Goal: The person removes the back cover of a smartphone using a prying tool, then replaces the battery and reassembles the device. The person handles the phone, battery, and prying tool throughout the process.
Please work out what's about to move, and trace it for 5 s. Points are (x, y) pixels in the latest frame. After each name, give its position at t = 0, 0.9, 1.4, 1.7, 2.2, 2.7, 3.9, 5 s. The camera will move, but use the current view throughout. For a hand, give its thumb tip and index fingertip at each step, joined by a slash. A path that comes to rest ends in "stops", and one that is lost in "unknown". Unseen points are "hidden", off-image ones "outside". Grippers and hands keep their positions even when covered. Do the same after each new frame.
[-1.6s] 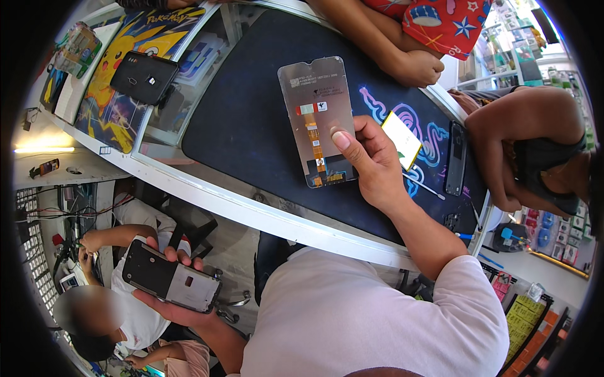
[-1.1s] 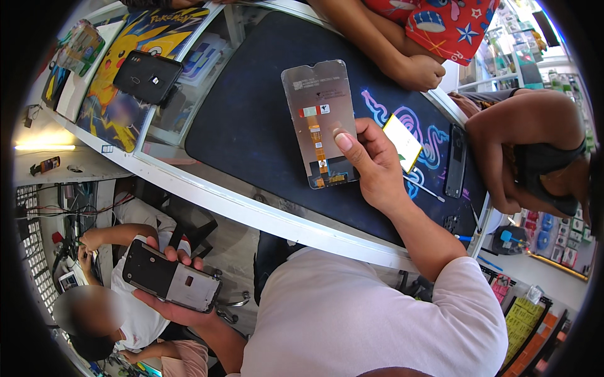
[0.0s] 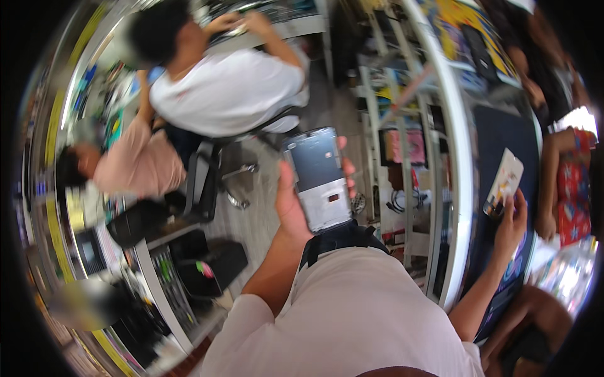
opened smartphone chassis: (319, 181) (176, 347) (157, 334) (142, 323) (139, 317) (155, 335) (182, 339) (497, 269)
new display panel with orange flex cable: hidden hidden hidden hidden hidden hidden (213, 334) (465, 333)
bubble wrap sleeve: hidden hidden hidden hidden hidden hidden (216, 324) (469, 331)
red protective film: hidden hidden hidden hidden hidden hidden (235, 347) (447, 347)
left hand: (269, 159)/(337, 138) (176, 352)/(168, 329) (163, 346)/(156, 329) (147, 337)/(145, 323) (143, 332)/(143, 320) (160, 347)/(158, 334) (153, 330)/(171, 316) (492, 281)/(509, 262)
right hand: (511, 196)/(518, 188) (132, 272)/(133, 265) (63, 241)/(64, 236) (50, 235)/(51, 230) (48, 235)/(46, 230) (52, 261)/(50, 261) (204, 337)/(203, 318) (479, 333)/(481, 320)

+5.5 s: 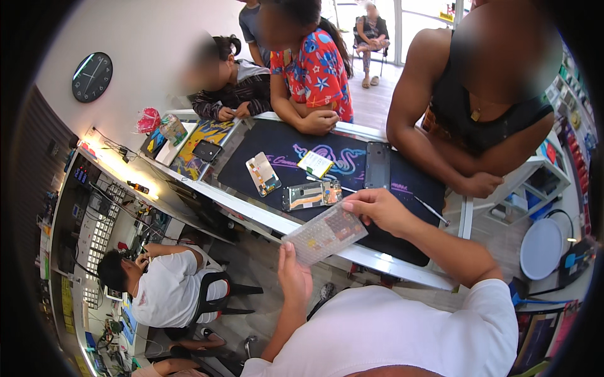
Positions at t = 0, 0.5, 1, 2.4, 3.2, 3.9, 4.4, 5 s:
new display panel with orange flex cable: (324, 237) (311, 223) (284, 229) (301, 234) (305, 234) (304, 235) (304, 234) (329, 241)
bubble wrap sleeve: (325, 236) (323, 190) (398, 202) stops
red protective film: (345, 226) (305, 218) (272, 235) (313, 225) (316, 225) (313, 225) (315, 224) (346, 246)
left hand: (286, 243)/(295, 232) (275, 246)/(289, 235) (246, 220)/(264, 214) (257, 224)/(277, 215) (255, 226)/(278, 217) (251, 226)/(275, 216) (251, 224)/(277, 214) (301, 208)/(319, 215)
right hand: (341, 209)/(339, 209) (326, 141)/(326, 144) (413, 170)/(408, 163) (349, 217)/(348, 221) (352, 217)/(350, 221) (348, 219)/(349, 223) (349, 219)/(349, 222) (372, 219)/(330, 244)

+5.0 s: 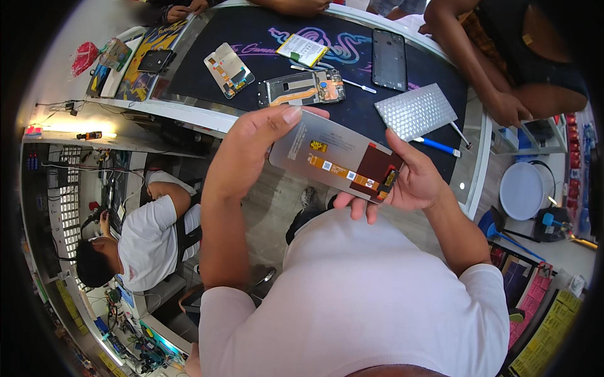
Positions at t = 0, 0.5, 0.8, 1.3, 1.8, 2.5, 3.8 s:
new display panel with orange flex cable: (336, 156) (368, 118) (352, 120) (308, 120) (306, 129) (315, 144) (289, 312)
red protective film: (377, 172) (376, 157) (365, 156) (330, 158) (330, 162) (343, 167) (432, 139)
left hand: (294, 108)/(319, 117) (313, 112)/(321, 94) (314, 110)/(344, 108) (270, 112)/(298, 100) (269, 123)/(297, 109) (280, 144)/(303, 125) (281, 310)/(288, 296)
right hand: (394, 127)/(337, 161) (411, 134)/(362, 124) (400, 133)/(347, 133) (364, 148)/(347, 136) (355, 151)/(346, 145) (363, 164)/(358, 152) (279, 303)/(262, 306)

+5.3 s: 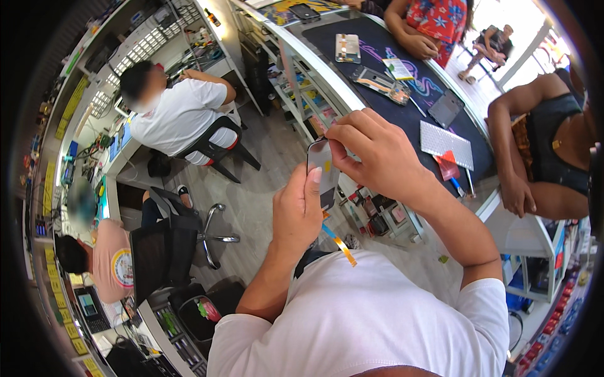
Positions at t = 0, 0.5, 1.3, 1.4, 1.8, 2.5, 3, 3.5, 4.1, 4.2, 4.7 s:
opened smartphone chassis: (381, 85) (381, 85) (381, 85) (381, 85) (388, 88) (384, 94) (337, 133) (323, 160) (300, 165) (302, 168) (286, 178)
new display panel with orange flex cable: (323, 173) (269, 173) (422, 167) (443, 175) (469, 198) (467, 176) (414, 166) (397, 153) (387, 146) (376, 140) (291, 162)
left hand: (317, 171)/(318, 171) (250, 163)/(268, 162) (411, 130)/(421, 138) (413, 121)/(415, 116) (380, 103)/(393, 80) (394, 91)/(390, 78) (322, 109)/(345, 95) (313, 156)/(322, 118) (287, 172)/(299, 124) (287, 175)/(299, 126) (280, 188)/(283, 145)
right hand: (338, 147)/(335, 138) (322, 141)/(324, 134) (445, 190)/(405, 168) (458, 198)/(426, 173) (477, 216)/(455, 185) (472, 193)/(451, 166) (404, 192)/(402, 161) (385, 190)/(392, 150) (373, 184)/(381, 142) (362, 184)/(373, 138) (310, 211)/(312, 159)

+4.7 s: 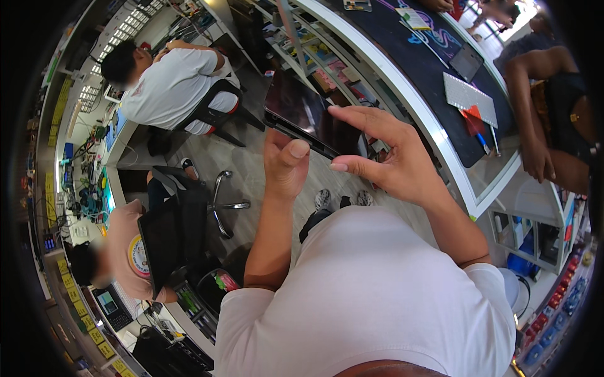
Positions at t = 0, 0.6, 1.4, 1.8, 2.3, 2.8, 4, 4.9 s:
opened smartphone chassis: (307, 135) (283, 141) (283, 141) (287, 148) (292, 116) (274, 130) (330, 115) (250, 143)
new display panel with orange flex cable: (311, 115) (284, 134) (283, 138) (287, 146) hidden hidden hidden hidden
left hand: (303, 146)/(298, 97) (270, 154)/(277, 102) (235, 131)/(283, 100) (238, 144)/(294, 102) (223, 131)/(264, 74) (221, 153)/(253, 95) (277, 129)/(303, 70) (216, 180)/(234, 108)
right hand: (340, 171)/(337, 111) (320, 181)/(307, 138) (332, 175)/(297, 147) (335, 186)/(316, 159) (351, 127)/(320, 126) (289, 150)/(285, 129) (340, 142)/(345, 124) (276, 162)/(263, 152)

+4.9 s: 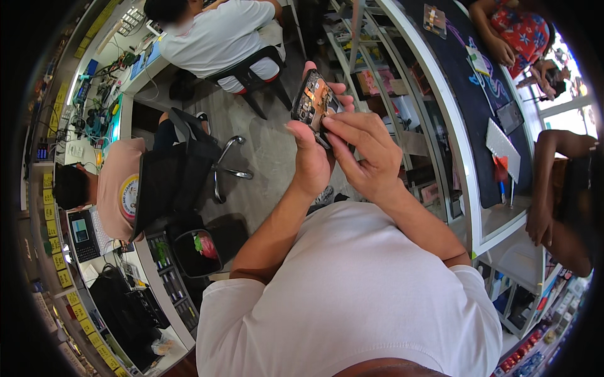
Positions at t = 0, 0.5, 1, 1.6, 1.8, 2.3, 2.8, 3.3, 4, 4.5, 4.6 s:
opened smartphone chassis: (321, 108) (280, 105) (268, 103) (272, 97) (274, 95) (283, 95) (291, 91) stops
left hand: (276, 129)/(309, 70) (235, 117)/(279, 77) (220, 107)/(267, 71) (225, 101)/(272, 67) (229, 100)/(275, 67) (239, 97)/(283, 65) (249, 95)/(286, 61) (251, 95)/(290, 60) stops
right hand: (332, 138)/(329, 122) (300, 132)/(285, 113) (286, 131)/(271, 110) (289, 127)/(277, 103) (289, 122)/(283, 96) (302, 113)/(304, 99) (302, 115)/(303, 101) (307, 118)/(302, 101) (304, 122)/(297, 102) (300, 125)/(296, 107) (300, 126)/(297, 109)

